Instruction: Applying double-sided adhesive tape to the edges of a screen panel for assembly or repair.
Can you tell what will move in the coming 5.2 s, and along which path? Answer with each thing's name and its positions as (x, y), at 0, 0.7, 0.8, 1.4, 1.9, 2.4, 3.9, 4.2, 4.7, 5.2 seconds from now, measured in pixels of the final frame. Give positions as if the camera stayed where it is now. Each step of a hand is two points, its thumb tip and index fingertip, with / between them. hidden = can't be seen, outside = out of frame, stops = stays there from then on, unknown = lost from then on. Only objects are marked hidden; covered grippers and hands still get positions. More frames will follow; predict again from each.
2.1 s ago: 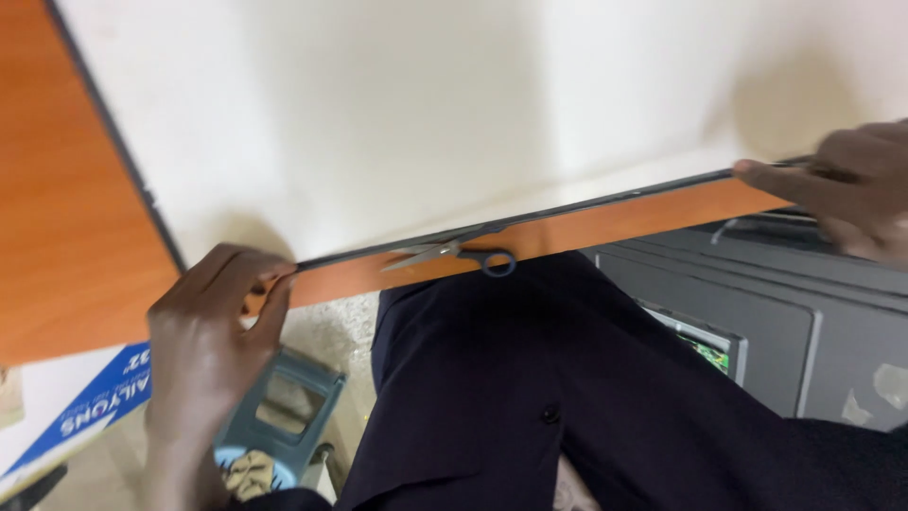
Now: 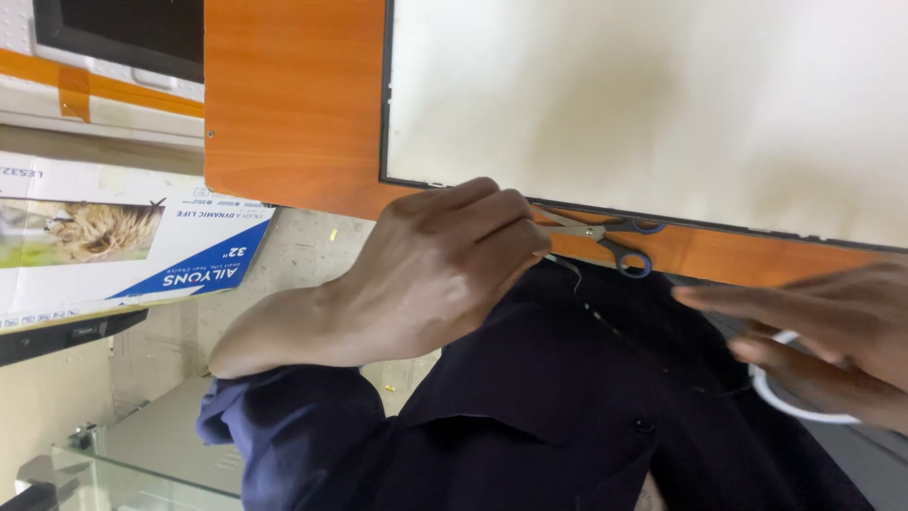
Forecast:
white ring roll of thin black adhesive tape: (809, 378) (630, 292) (614, 282) (589, 252) (595, 245) (596, 246) (590, 237) (592, 224) (586, 221) (586, 220)
left hand: (536, 234)/(527, 247) (436, 182)/(430, 178) (411, 161)/(409, 165) (407, 157)/(405, 159) (426, 163)/(429, 155) (437, 163)/(445, 161) (432, 162)/(431, 158) (445, 166)/(432, 153) stops
right hand: (748, 350)/(688, 283) (557, 224)/(548, 251) (548, 215)/(539, 245) (532, 201)/(526, 232) (530, 198)/(530, 234) (530, 199)/(534, 235) (521, 193)/(525, 232) (517, 185)/(522, 222) (515, 184)/(530, 222) (514, 186)/(531, 216)

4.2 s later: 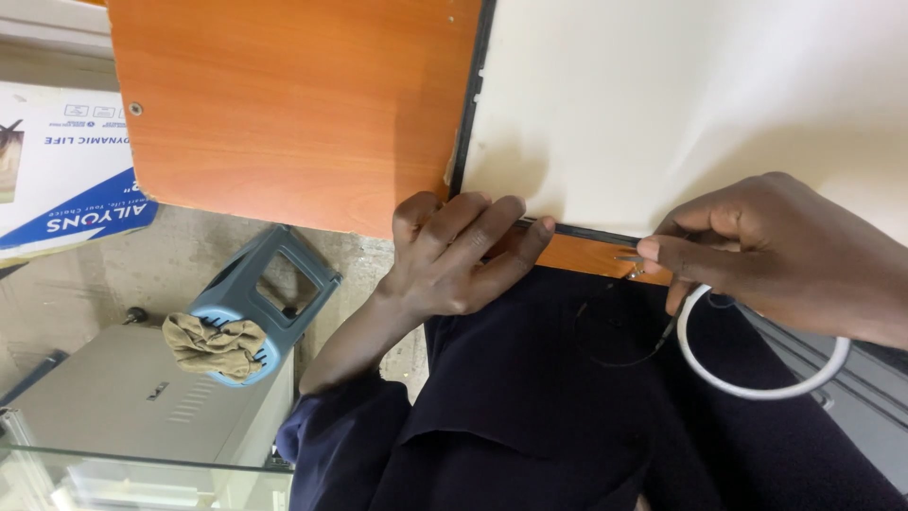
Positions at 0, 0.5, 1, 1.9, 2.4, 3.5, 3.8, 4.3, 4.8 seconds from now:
white ring roll of thin black adhesive tape: (763, 334) (748, 320) (744, 317) (748, 323) (745, 333) (772, 362) (790, 403) (845, 376) (858, 416)
left hand: (546, 217)/(552, 218) (547, 214)/(549, 213) (549, 214)/(543, 216) (582, 223)/(575, 233) (618, 222)/(603, 237) (598, 228)/(612, 232) (594, 228)/(613, 229) (591, 225)/(604, 235) (596, 231)/(608, 237)
right hand: (642, 248)/(635, 289) (632, 242)/(643, 288) (629, 242)/(642, 278) (625, 240)/(685, 285) (630, 248)/(707, 289) (643, 272)/(646, 292) (658, 302)/(640, 292) (730, 306)/(723, 310) (825, 358)/(775, 320)

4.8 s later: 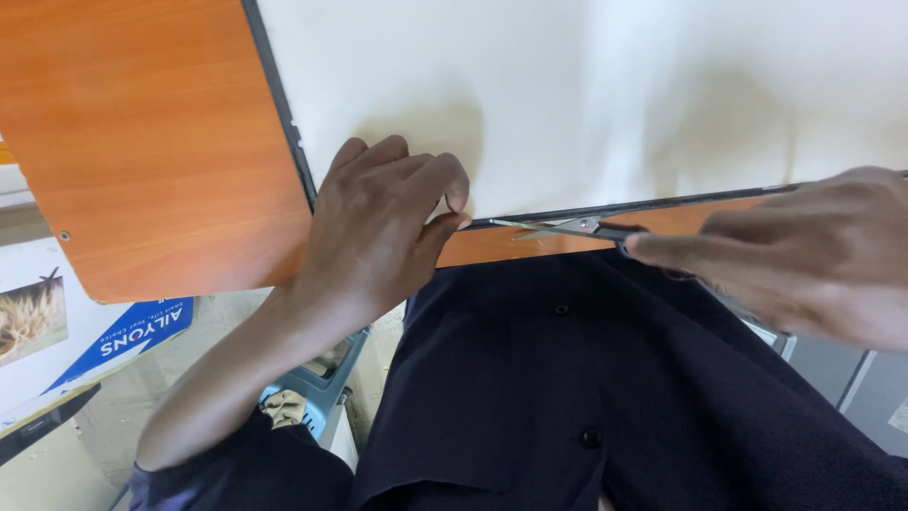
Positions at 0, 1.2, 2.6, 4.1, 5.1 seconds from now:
white ring roll of thin black adhesive tape: (752, 307) (853, 168) hidden hidden hidden
left hand: (457, 207)/(450, 208) (444, 207)/(442, 213) (443, 204)/(442, 211) (591, 183)/(574, 209) (648, 184)/(634, 203)
right hand: (716, 260)/(645, 237) (713, 214)/(683, 201) (780, 195)/(683, 198) (788, 192)/(693, 179) outside/(802, 188)

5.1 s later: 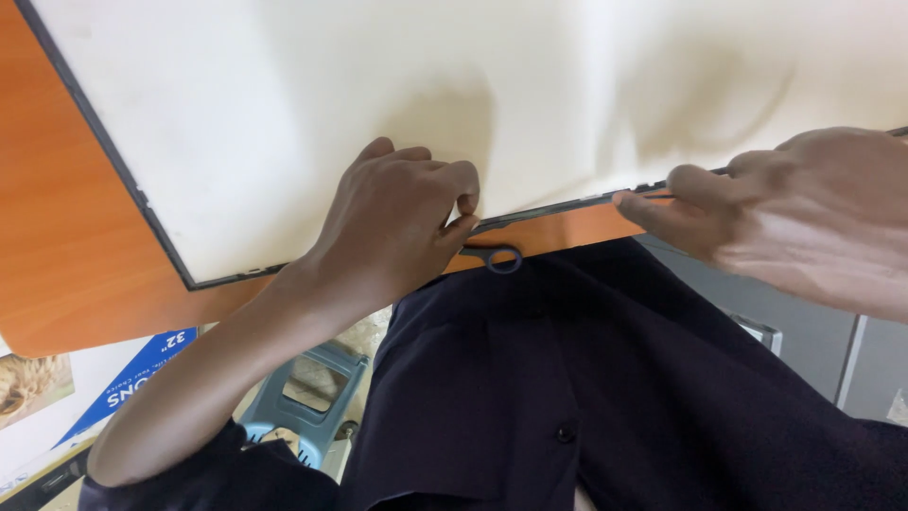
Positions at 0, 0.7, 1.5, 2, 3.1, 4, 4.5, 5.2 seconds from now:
left hand: (470, 206)/(459, 224) (474, 212)/(462, 218) (503, 199)/(495, 219) (575, 173)/(569, 201) (591, 168)/(603, 197) (596, 167)/(599, 196) (606, 169)/(604, 192) (611, 165)/(622, 190)
right hand: (758, 187)/(631, 194) (808, 162)/(654, 171) (783, 177)/(657, 175) (779, 175)/(654, 178) (834, 169)/(790, 183) (867, 146)/(778, 157) (861, 155)/(764, 158) (859, 160)/(762, 161)

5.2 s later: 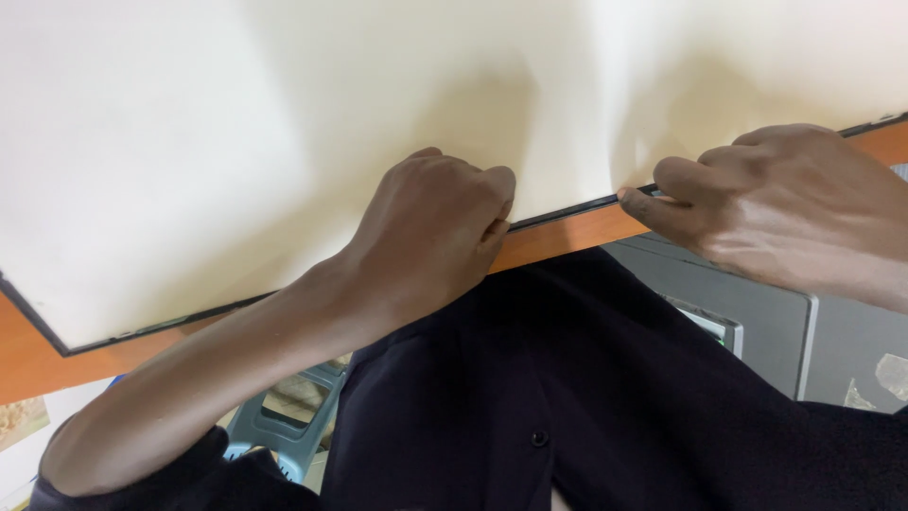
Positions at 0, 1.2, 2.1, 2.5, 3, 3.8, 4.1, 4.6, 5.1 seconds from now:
white ring roll of thin black adhesive tape: hidden hidden (839, 157) (871, 138) hidden hidden hidden hidden hidden
left hand: (459, 213)/(464, 242) (529, 186)/(534, 206) (535, 189)/(535, 212) (539, 188)/(537, 208) (548, 187)/(547, 206) (558, 185)/(552, 211) (558, 184)/(558, 209) (626, 166)/(658, 159) (685, 147)/(714, 141)
right hand: (722, 187)/(633, 191) (722, 219)/(669, 211) (865, 142)/(839, 117) (883, 132)/(844, 100) outside/(769, 141) (878, 169)/(755, 147) (870, 168)/(750, 148) (870, 171)/(758, 152) (872, 163)/(762, 147)

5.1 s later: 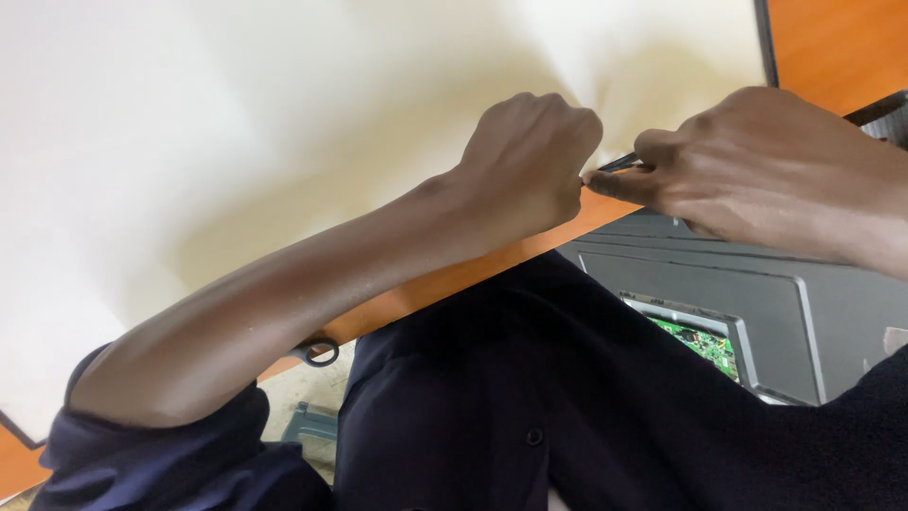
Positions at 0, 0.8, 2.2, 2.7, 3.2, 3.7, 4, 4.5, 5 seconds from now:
left hand: (539, 174)/(546, 169) (509, 201)/(523, 202) (527, 207)/(552, 194) (534, 203)/(551, 188) (542, 181)/(557, 181) (575, 130)/(611, 136) (585, 107)/(631, 138) (636, 103)/(681, 122) (624, 101)/(668, 124)
right hand: (695, 162)/(599, 164) (701, 184)/(599, 176) (857, 98)/(729, 115) (818, 125)/(720, 115) (828, 145)/(719, 127) (813, 149)/(722, 125) (812, 138)/(716, 128) (818, 125)/(724, 127) (844, 84)/(795, 89)

